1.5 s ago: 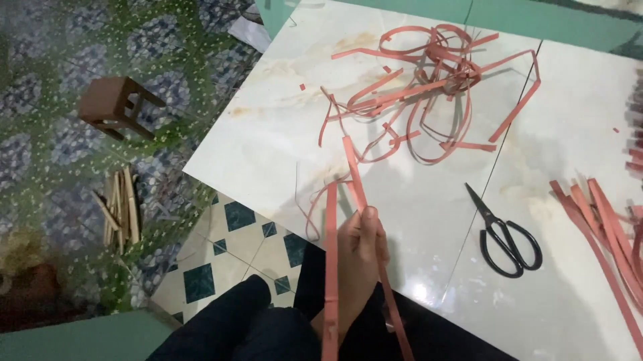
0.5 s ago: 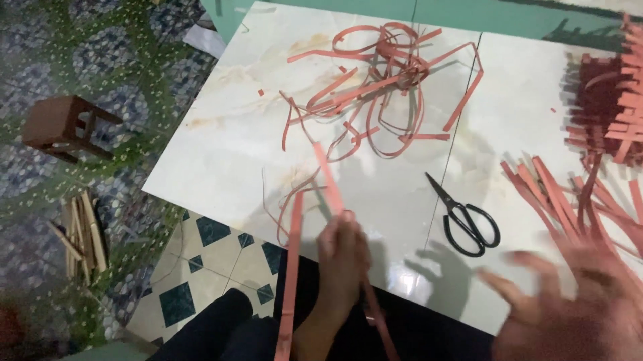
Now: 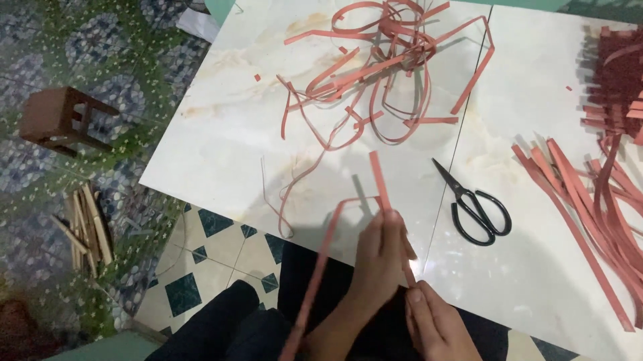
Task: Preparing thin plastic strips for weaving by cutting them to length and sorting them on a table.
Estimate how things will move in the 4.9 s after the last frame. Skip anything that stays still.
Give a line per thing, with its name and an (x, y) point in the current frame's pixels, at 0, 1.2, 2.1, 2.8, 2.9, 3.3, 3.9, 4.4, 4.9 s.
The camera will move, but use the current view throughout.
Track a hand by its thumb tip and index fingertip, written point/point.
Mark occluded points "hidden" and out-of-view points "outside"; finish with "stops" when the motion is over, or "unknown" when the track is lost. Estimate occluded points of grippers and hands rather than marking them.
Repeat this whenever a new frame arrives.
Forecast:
straight red plastic strip: (406, 266) (398, 257) (400, 264) (415, 266) (418, 265) (426, 221) (420, 198) (543, 196) (540, 199)
long red plastic strip: (314, 281) (338, 161) (369, 180) (381, 157) (401, 160) (446, 124) (420, 95) (574, 138) (567, 137)
left hand: (393, 208)/(405, 238) (367, 195)/(382, 212) (370, 189)/(394, 190) (381, 170)/(402, 166) (389, 165)/(408, 161) (427, 152)/(436, 137) (417, 124)/(433, 127) (479, 297)/(477, 314) (499, 318)/(480, 350)
right hand: (418, 288)/(408, 294) (429, 313)/(436, 339) (427, 320)/(433, 348) (427, 306)/(425, 330) (428, 296)/(425, 327) (427, 235)/(425, 264) (419, 212)/(413, 241) (552, 173)/(530, 193) (549, 169)/(529, 193)

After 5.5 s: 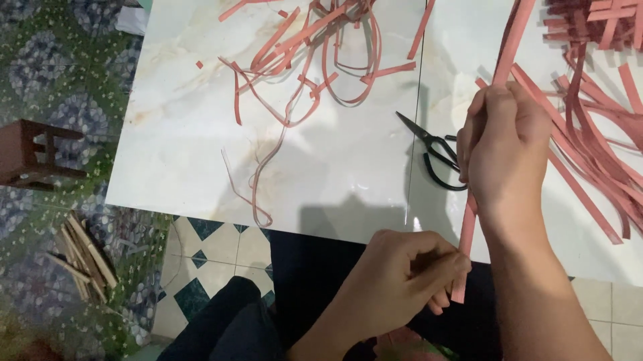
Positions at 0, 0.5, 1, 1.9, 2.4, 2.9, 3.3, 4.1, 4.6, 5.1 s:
black scissors: (434, 146) (434, 146) (434, 146) (434, 146) (434, 146) (435, 150) (458, 211) (411, 231) (435, 244) (436, 239)
straight red plastic strip: (489, 130) (485, 125) (410, 203) (450, 37) (546, 189) (490, 136) (510, 119) (463, 151) (528, 142) (519, 183)
long red plastic strip: (507, 45) (503, 24) (396, 158) (450, 37) (546, 189) (490, 136) (510, 119) (463, 151) (528, 142) (519, 183)
left hand: (464, 257)/(459, 287) (465, 268)/(451, 297) (378, 134)/(396, 126) (373, 131)/(370, 176) (406, 219)/(399, 232) (384, 189)/(377, 220) (395, 183)/(409, 209) (409, 194)/(414, 213) (408, 191)/(415, 216) (411, 208)/(416, 234)
right hand: (496, 101)/(481, 127) (486, 106)/(474, 152) (412, 191)/(410, 231) (408, 184)/(394, 173) (425, 191)/(424, 218) (451, 177)/(467, 168) (464, 230)/(457, 231) (419, 272)/(416, 258) (443, 280)/(428, 252) (452, 266)/(398, 248)

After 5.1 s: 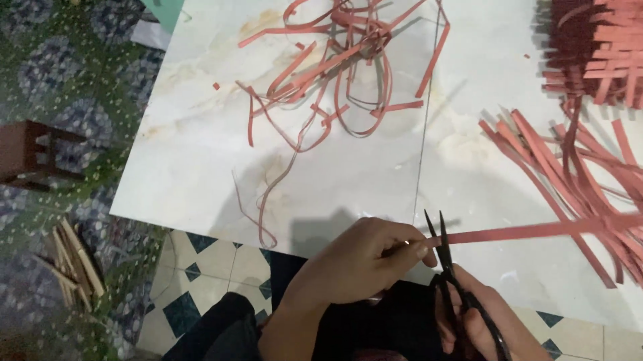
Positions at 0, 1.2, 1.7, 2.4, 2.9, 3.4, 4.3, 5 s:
black scissors: (449, 278) (446, 224) (426, 193) stops
straight red plastic strip: (532, 231) hidden (390, 237) (603, 169) (587, 166) (545, 174) (516, 152) (501, 168)
long red plastic strip: (532, 231) hidden (390, 237) (606, 181) hidden hidden hidden hidden
short red strip offcut: hidden (443, 168) (443, 168) (443, 168) (443, 168) (443, 168) (443, 168) (417, 183)
left hand: (427, 246)/(429, 271) (422, 221)/(428, 247) (354, 135)/(396, 139) (408, 200)/(402, 174) (375, 215)/(378, 204) (375, 216)/(380, 207) (377, 214)/(383, 207) (382, 214)/(390, 207)
right hand: (468, 308)/(409, 282) (463, 247)/(468, 233) (417, 270)/(390, 252) (638, 215)/(631, 214) (628, 193)/(624, 187) (578, 212)/(562, 220) (485, 177)/(493, 168) (429, 231)/(429, 230)

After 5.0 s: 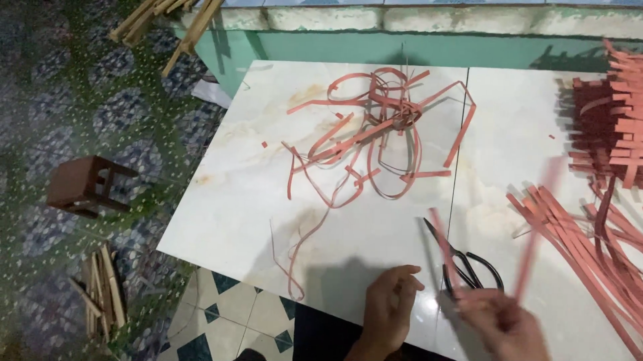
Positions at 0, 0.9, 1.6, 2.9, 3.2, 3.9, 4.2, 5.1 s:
straight red plastic strip: (532, 246) (533, 266) (519, 257) stops
short red strip offcut: (446, 251) (264, 140) stops
thin curled red plastic strand: (299, 246) (299, 246) (272, 229) (280, 170) (291, 149) stops
tangle of red plastic strips: (380, 125) (380, 125) (380, 125) (380, 125) (380, 125) (379, 119) (371, 115) (370, 110)
long red strip with tapered bent tip: hidden hidden hidden hidden hidden (375, 126) (361, 149) (298, 39)
left hand: (412, 281)/(420, 274) (251, 239)/(261, 231) (274, 244)/(278, 250) (262, 189)/(266, 191) (270, 199)/(264, 193) (381, 180)/(389, 180) (346, 158)/(350, 154) (302, 96)/(305, 84)
right hand: (459, 303)/(459, 301) (539, 325)/(536, 320) (515, 317)/(513, 316) (517, 315)/(520, 310) (516, 313)/(518, 311) (522, 317)/(515, 312) (521, 298)/(515, 298) (525, 310)/(516, 312)

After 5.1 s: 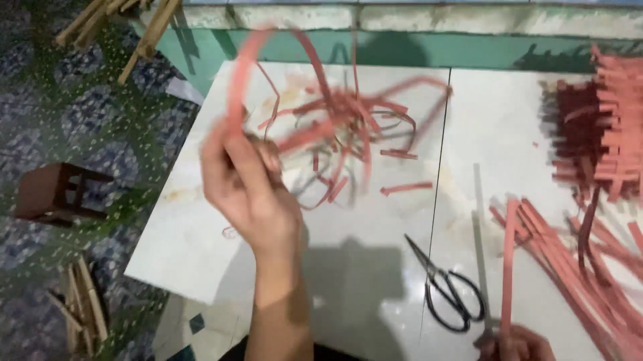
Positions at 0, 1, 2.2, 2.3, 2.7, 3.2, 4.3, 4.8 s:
straight red plastic strip: (507, 276) (515, 289) outside outside outside outside outside outside
tangle of red plastic strips: (347, 120) (349, 142) stops
long red strip with tapered bent tip: (246, 60) (355, 263) outside outside outside outside outside outside
left hand: (250, 136)/(253, 121) (346, 277)/(358, 274) outside outside outside outside outside outside
right hand: (512, 334)/(503, 334) (511, 343)/(506, 339) outside outside outside outside outside outside

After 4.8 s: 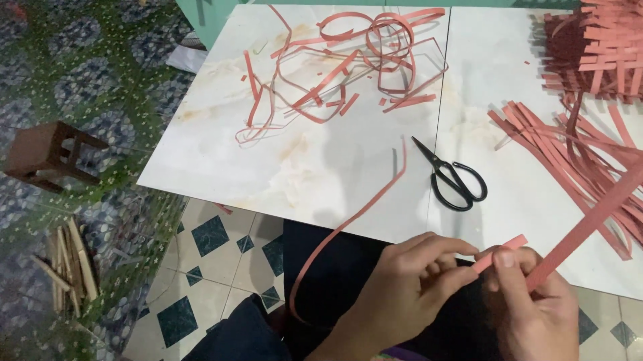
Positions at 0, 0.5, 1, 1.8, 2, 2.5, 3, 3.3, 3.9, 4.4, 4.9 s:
straight red plastic strip: (583, 229) (464, 220) (393, 246) (393, 255) (383, 250) (390, 244) (408, 260) (429, 269) (440, 271) (442, 269) (431, 238)
long red strip with tapered bent tip: (294, 311) (302, 331) (301, 328) (301, 321) (295, 327) (296, 325) (298, 331) (308, 327) (312, 323) (312, 321) (367, 336)
left hand: (475, 273)/(475, 257) (405, 220)/(410, 224) (384, 208)/(391, 214) (372, 203)/(381, 209) (377, 204)/(387, 212) (405, 217)/(404, 224) (423, 239)/(435, 246) (443, 258)/(464, 260) (455, 263)/(470, 266) (456, 262)/(468, 267) (430, 239)/(441, 251)
right hand: (502, 252)/(491, 279) (470, 261)/(447, 279) (385, 304)/(396, 302) (384, 297)/(378, 314) (375, 302)/(370, 311) (371, 305)/(363, 312) (443, 241)/(434, 237) (497, 219)/(479, 227) (504, 218)/(490, 231) (508, 211)/(496, 220) (512, 194)/(484, 175)

